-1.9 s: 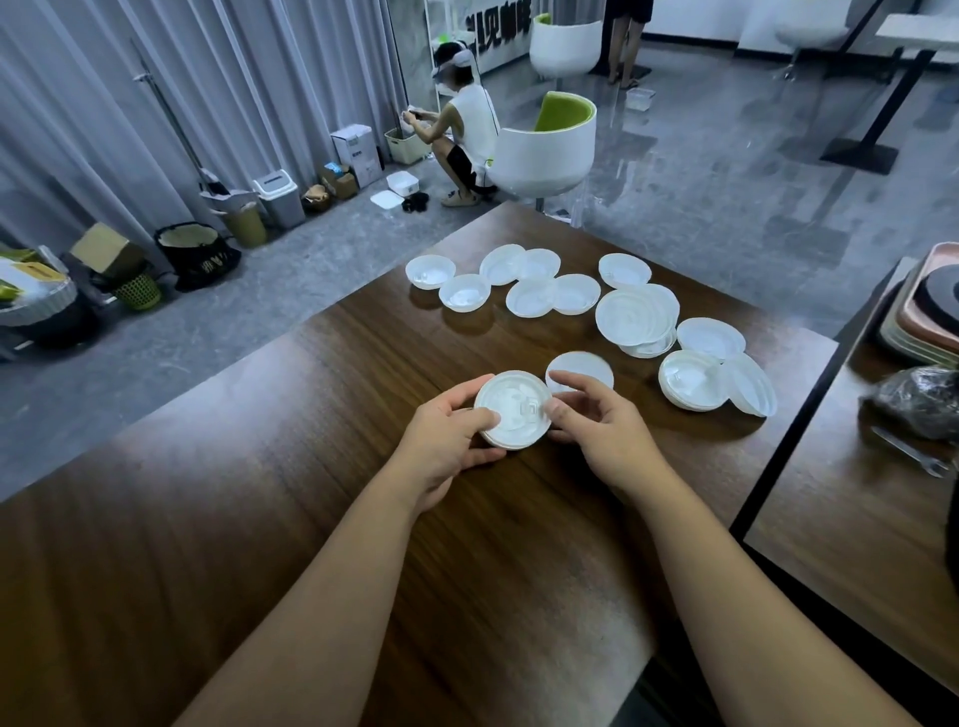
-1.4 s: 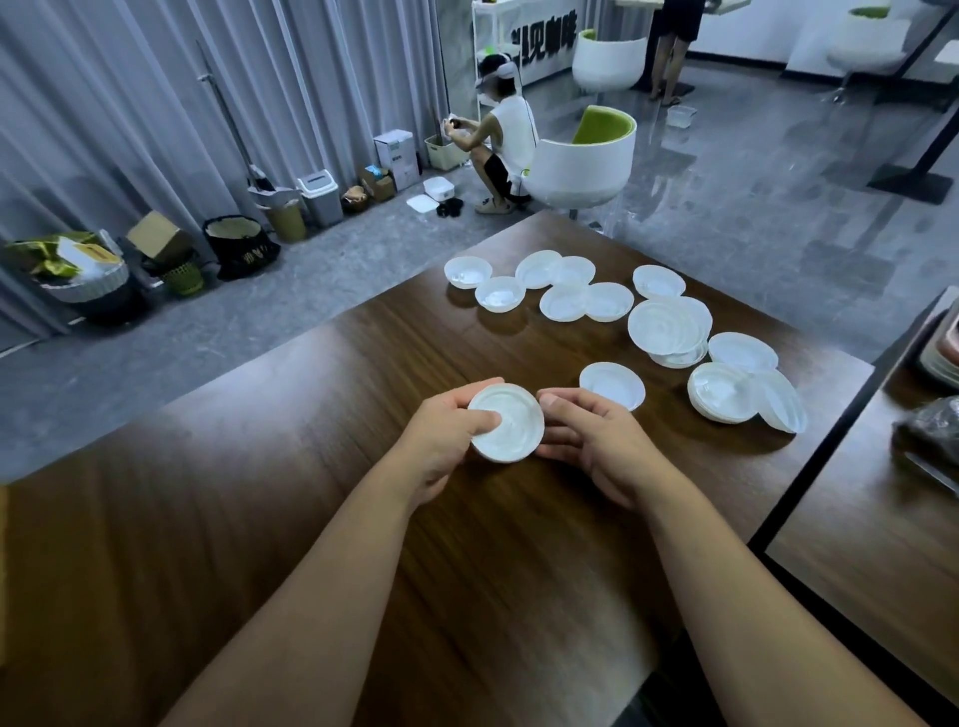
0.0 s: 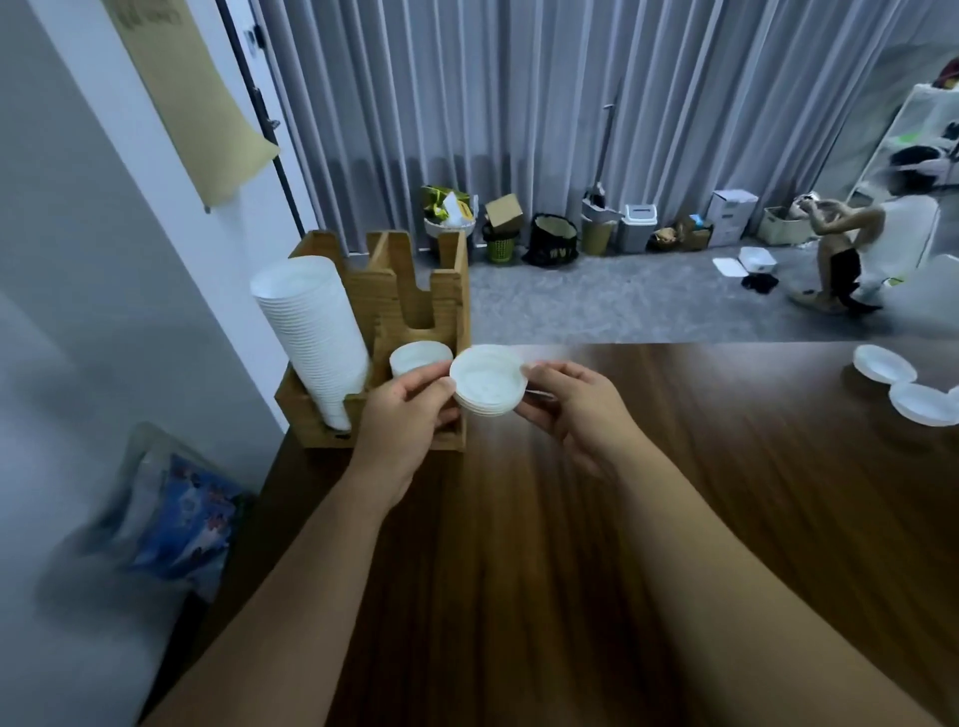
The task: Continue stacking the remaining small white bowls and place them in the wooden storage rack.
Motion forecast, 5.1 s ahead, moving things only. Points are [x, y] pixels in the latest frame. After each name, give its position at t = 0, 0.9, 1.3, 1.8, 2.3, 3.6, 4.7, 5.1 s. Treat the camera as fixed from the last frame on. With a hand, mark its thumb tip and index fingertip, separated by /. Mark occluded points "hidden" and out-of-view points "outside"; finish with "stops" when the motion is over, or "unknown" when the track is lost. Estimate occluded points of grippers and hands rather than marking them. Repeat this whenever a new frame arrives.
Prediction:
stack of small white bowls: [489, 379] [412, 347] [412, 351] [409, 349] [409, 349] hidden hidden hidden
left hand: [444, 377]/[450, 361] [392, 349]/[377, 339] [395, 358]/[383, 350] [400, 368]/[396, 347] [557, 424]/[555, 387] outside outside outside
right hand: [523, 370]/[521, 372] [445, 329]/[447, 341] [444, 335]/[458, 332] [469, 330]/[479, 345] [632, 452]/[640, 449] outside outside outside

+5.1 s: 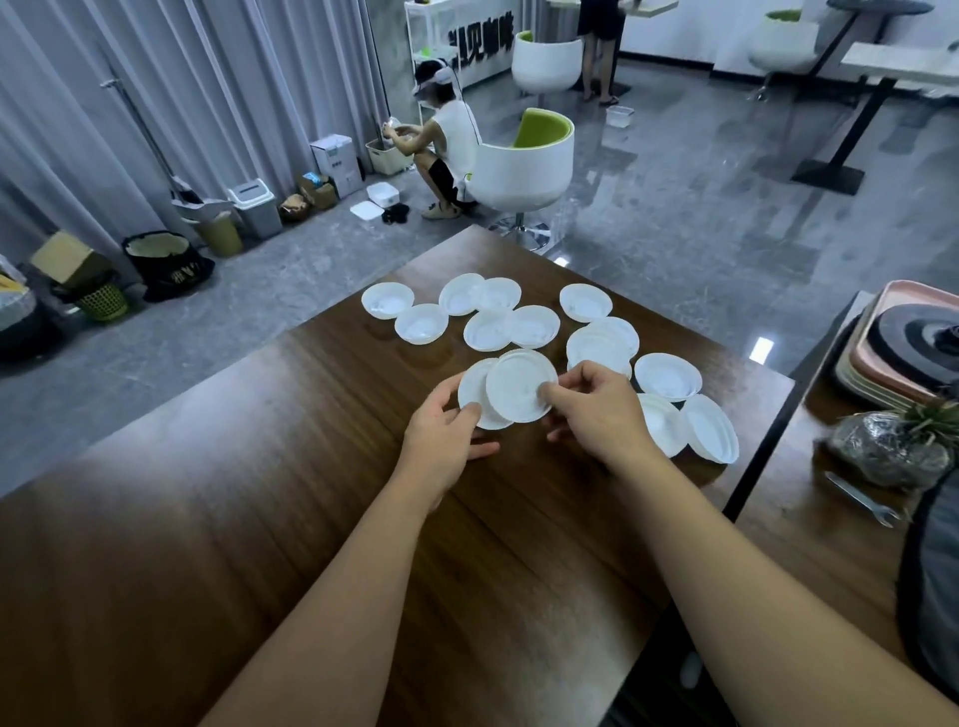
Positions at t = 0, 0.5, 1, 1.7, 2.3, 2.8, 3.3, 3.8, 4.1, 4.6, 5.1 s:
small white bowl stack: [479, 396] [494, 400] [488, 407] [486, 411] [462, 407] [431, 419] [434, 420] [433, 431] [443, 427] [435, 423] [430, 415]
small white bowl: [521, 385] [495, 399] hidden hidden hidden hidden hidden hidden hidden hidden hidden
small white bowl: [598, 349] [598, 349] [598, 349] [585, 364] [543, 386] [505, 428] [510, 413] [463, 420] [444, 426] hidden hidden
small white bowl: hidden hidden hidden hidden hidden [501, 449] [496, 442] [496, 442] [496, 442] [496, 442] [501, 411]
left hand: [473, 404]/[466, 372] [482, 398]/[481, 391] [478, 405]/[473, 391] [475, 405]/[470, 381] [450, 402]/[443, 379] [415, 414]/[403, 389] [413, 414]/[413, 388] [412, 412]/[431, 393] [431, 426]/[431, 398] [431, 424]/[423, 397] [411, 410]/[407, 385]
right hand: [540, 388]/[550, 394] [512, 389]/[522, 394] [519, 382]/[522, 383] [618, 372]/[617, 364] [568, 370]/[567, 364] [517, 403]/[525, 381] [532, 400]/[533, 396] [479, 385]/[467, 377] [457, 392]/[452, 384] [467, 387]/[467, 390] [523, 401]/[521, 396]

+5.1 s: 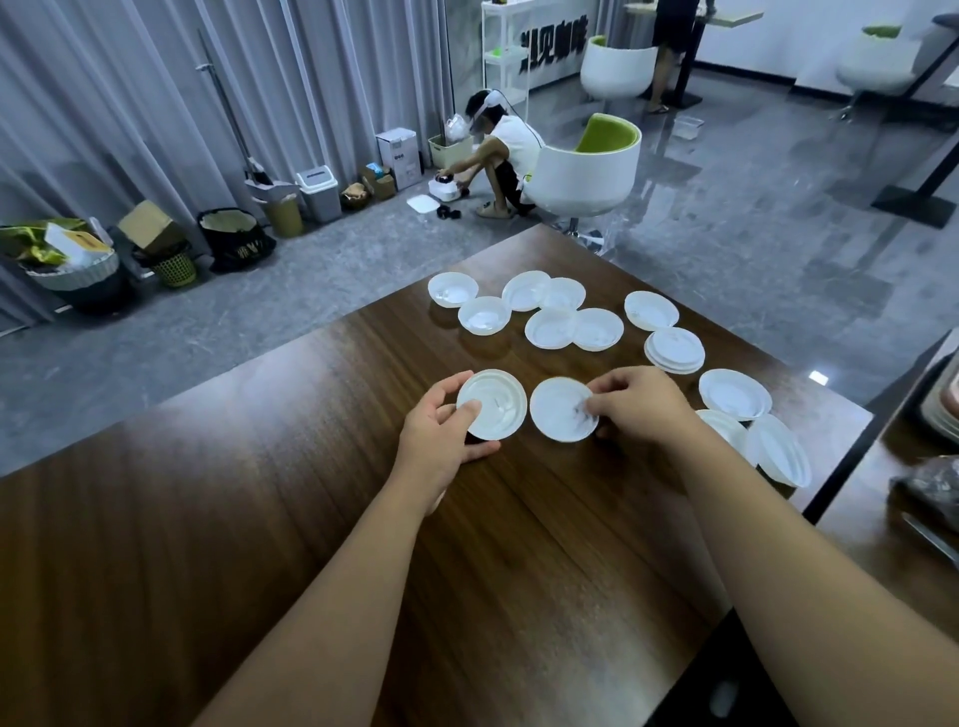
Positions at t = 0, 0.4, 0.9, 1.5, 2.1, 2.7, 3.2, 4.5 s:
small white bowl stack: [491, 405] [488, 411] [501, 410] [553, 417] [548, 422] [488, 406] [482, 407] [544, 413]
small white bowl: [563, 409] [511, 395] [501, 408] hidden hidden hidden hidden hidden
small white bowl: [724, 429] [724, 429] [724, 429] [724, 429] [711, 451] [601, 420] [569, 416] [565, 412]
left hand: [472, 398]/[471, 374] [479, 387]/[480, 372] [486, 416]/[484, 378] [548, 409]/[543, 394] [546, 417]/[541, 399] [485, 399]/[475, 382] [480, 399]/[470, 384] [528, 403]/[535, 383]
right hand: [583, 403]/[582, 397] [531, 383]/[529, 377] [520, 394]/[516, 375] [581, 395]/[577, 393] [676, 406]/[682, 399] [590, 445]/[594, 443] [577, 437]/[561, 422] [563, 394]/[571, 386]

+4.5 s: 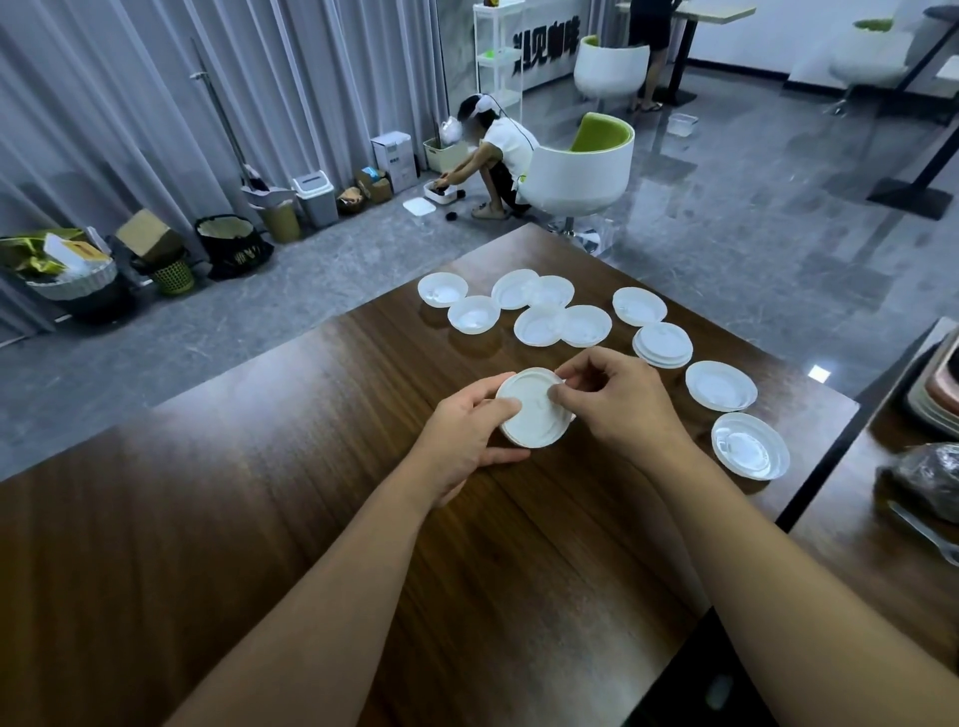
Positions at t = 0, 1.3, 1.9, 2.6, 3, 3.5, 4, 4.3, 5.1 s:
small white bowl stack: [530, 409] [474, 397] [468, 405] [480, 405] [500, 414] [509, 407] [488, 407] [480, 409] [494, 424]
small white bowl: [539, 405] [547, 400] [537, 399] [520, 402] [516, 405] [509, 406] hidden hidden hidden
small white bowl: hidden hidden hidden [556, 437] [556, 437] [556, 437] [552, 429] [553, 417] [505, 400]
left hand: [514, 400]/[522, 380] [465, 385]/[459, 369] [461, 392]/[457, 373] [471, 377]/[483, 363] [500, 399]/[502, 375] [496, 405]/[511, 377] [478, 393]/[479, 373] [469, 393]/[469, 376] [469, 393]/[483, 386]
right hand: [549, 390]/[556, 381] [572, 375]/[594, 387] [550, 382]/[551, 377] [527, 375]/[527, 368] [518, 381]/[521, 370] [536, 381]/[529, 381] [564, 411]/[570, 405] [569, 409]/[572, 405] [524, 395]/[531, 385]

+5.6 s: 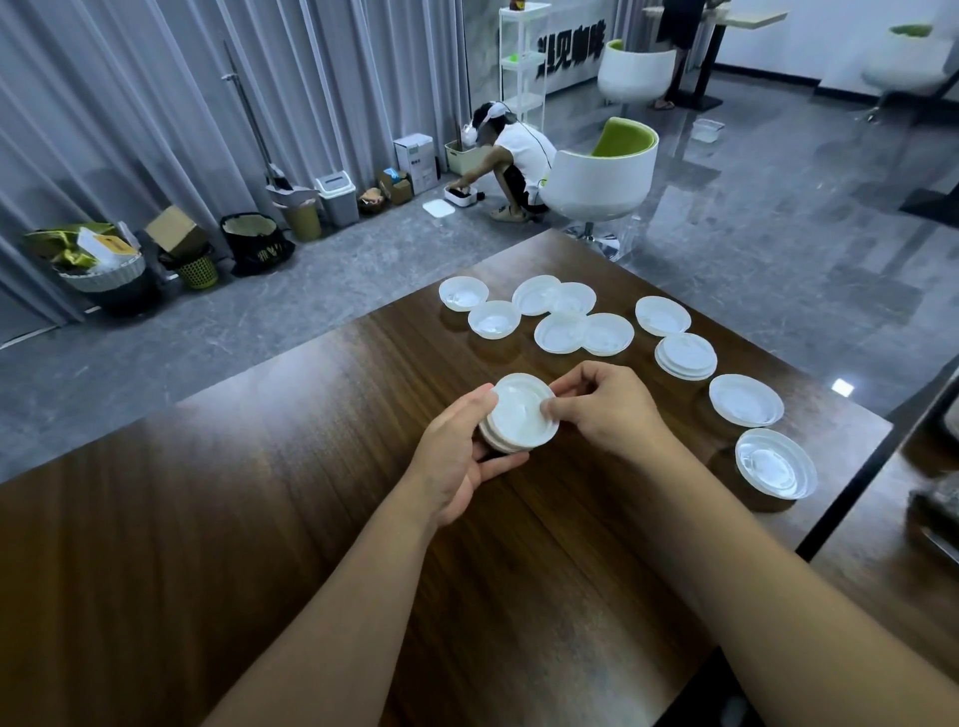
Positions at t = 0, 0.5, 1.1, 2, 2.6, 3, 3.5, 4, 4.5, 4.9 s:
small white bowl stack: [512, 420] [517, 416] [502, 411] [273, 491] outside outside outside outside outside outside
left hand: [492, 394]/[501, 389] [500, 402]/[504, 383] [491, 400]/[492, 388] [231, 491]/[222, 477] outside outside outside outside outside outside
right hand: [539, 403]/[550, 394] [532, 402]/[545, 395] [528, 410]/[523, 394] [315, 456]/[316, 446] outside outside outside outside outside [26, 514]/[68, 541]

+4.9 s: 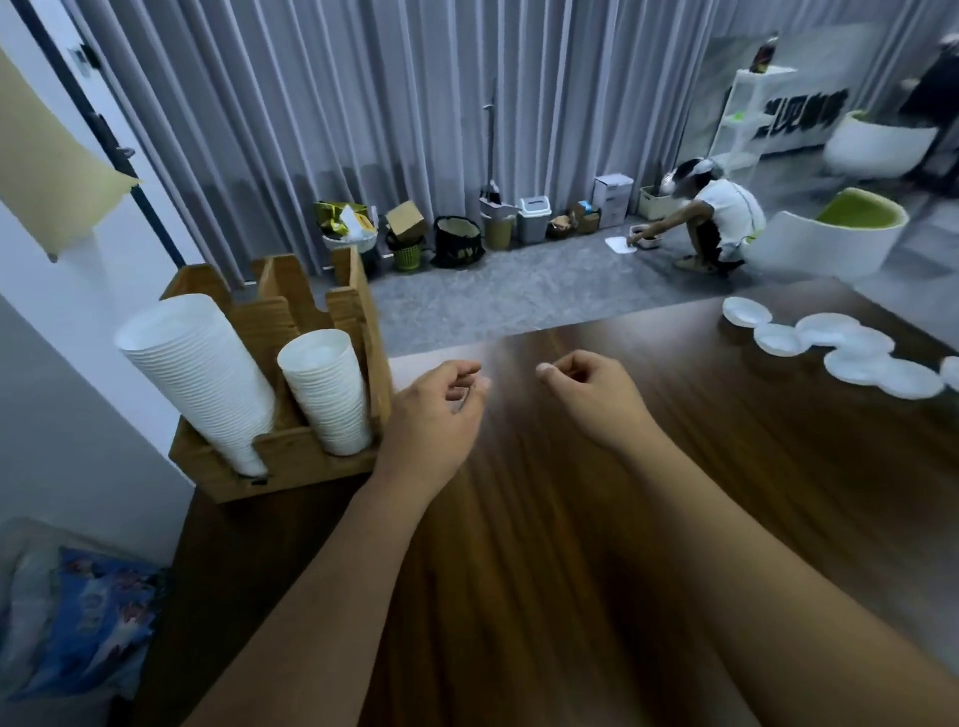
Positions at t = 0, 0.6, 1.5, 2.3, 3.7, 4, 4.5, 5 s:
small white bowl: [781, 340] [781, 340] [784, 344] [800, 343] [808, 347] [805, 349] [806, 349] [795, 349]
small white bowl: [746, 312] [746, 312] [746, 312] [742, 316] [760, 352] [756, 349] [768, 346] [779, 352]
left hand: [481, 374]/[477, 358] [738, 399]/[724, 381] [774, 332]/[753, 341] [744, 298]/[726, 302] [778, 336]/[764, 348] [764, 335]/[756, 330] [774, 333]/[758, 347] [786, 342]/[770, 351]
right hand: [541, 362]/[551, 388] [801, 416]/[803, 418] [810, 370]/[810, 366] [828, 347]/[826, 354] [833, 348]/[824, 348] stops

